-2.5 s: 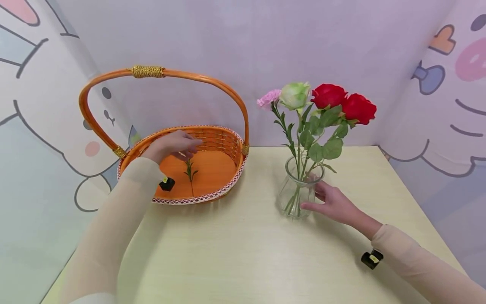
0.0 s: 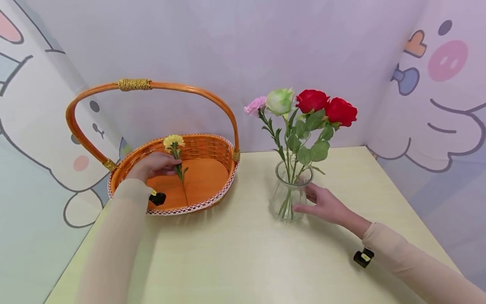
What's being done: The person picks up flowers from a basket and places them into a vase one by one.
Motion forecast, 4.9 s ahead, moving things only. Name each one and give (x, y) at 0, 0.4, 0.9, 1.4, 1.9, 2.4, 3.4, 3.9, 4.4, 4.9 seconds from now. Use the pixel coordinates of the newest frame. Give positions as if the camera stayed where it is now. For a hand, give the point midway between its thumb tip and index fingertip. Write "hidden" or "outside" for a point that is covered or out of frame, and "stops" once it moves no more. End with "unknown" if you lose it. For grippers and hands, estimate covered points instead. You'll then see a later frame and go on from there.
yellow carnation: (179, 164) (179, 155) (183, 146) (195, 142) (205, 144) (221, 139) (254, 139) (268, 149) (276, 152) (281, 156)
left hand: (178, 164) (175, 151) (182, 144) (195, 146) (206, 147) (224, 141) (255, 144) (270, 153) (277, 159) (281, 160)

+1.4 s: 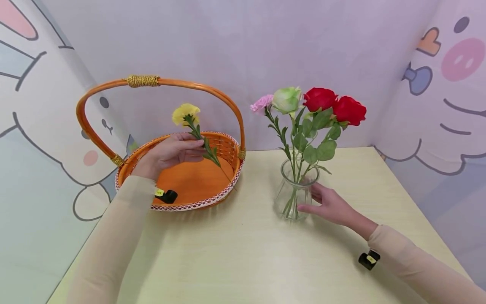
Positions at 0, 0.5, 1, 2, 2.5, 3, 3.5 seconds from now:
yellow carnation: (201, 139) (211, 140) (226, 136) (259, 137) (274, 147) (282, 151) (287, 155)
left hand: (201, 143) (212, 145) (230, 139) (261, 142) (276, 151) (283, 158) (287, 159)

